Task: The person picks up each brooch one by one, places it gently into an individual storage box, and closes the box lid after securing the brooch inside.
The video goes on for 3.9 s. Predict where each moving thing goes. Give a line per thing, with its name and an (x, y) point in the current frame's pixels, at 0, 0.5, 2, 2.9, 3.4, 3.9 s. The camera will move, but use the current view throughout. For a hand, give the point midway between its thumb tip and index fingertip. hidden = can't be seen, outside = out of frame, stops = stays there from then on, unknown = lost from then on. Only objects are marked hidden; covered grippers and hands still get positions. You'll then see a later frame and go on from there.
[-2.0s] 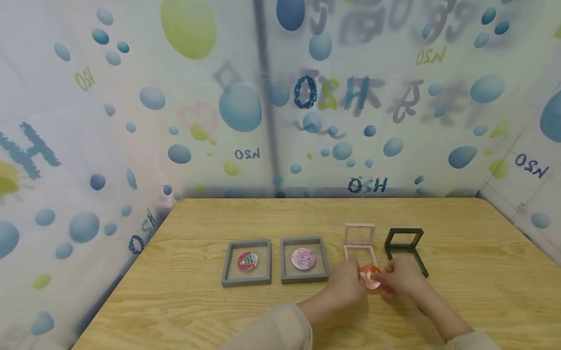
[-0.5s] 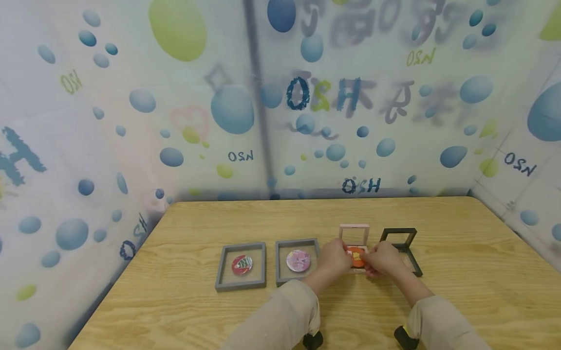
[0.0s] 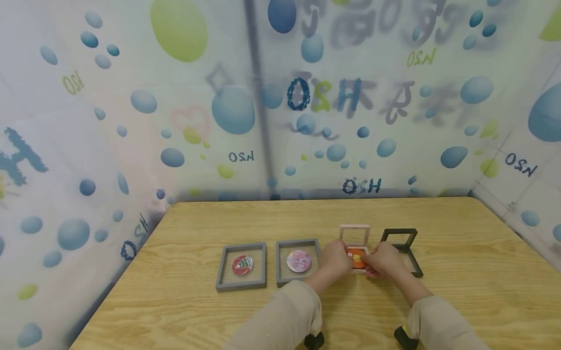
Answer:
left hand: (343, 259) (340, 259) (345, 247) (348, 257) stops
right hand: (359, 263) (364, 269) (361, 271) stops

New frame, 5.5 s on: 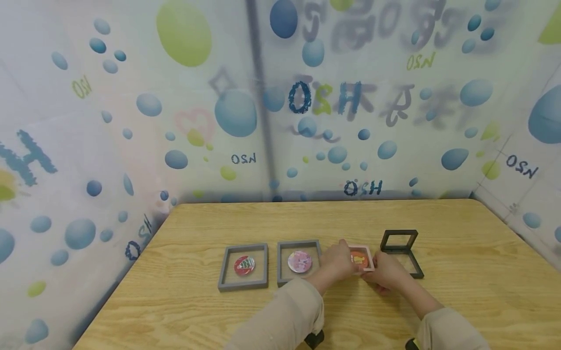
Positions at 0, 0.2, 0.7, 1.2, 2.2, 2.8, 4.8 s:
blue-purple round brooch: hidden hidden (425, 305) (425, 305) (425, 304) (418, 290) (402, 261)
left hand: (350, 261) (350, 261) (372, 271) unknown
right hand: (364, 275) (364, 275) (387, 279) (426, 296) (429, 305) (423, 293) (407, 264)

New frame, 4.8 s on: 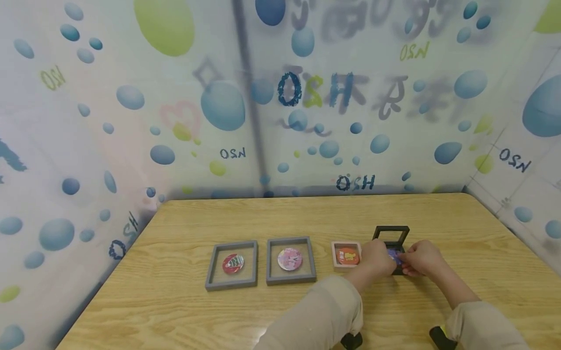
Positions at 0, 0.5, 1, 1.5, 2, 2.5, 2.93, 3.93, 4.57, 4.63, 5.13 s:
right hand: (399, 261) (399, 262) (404, 262) (402, 272) stops

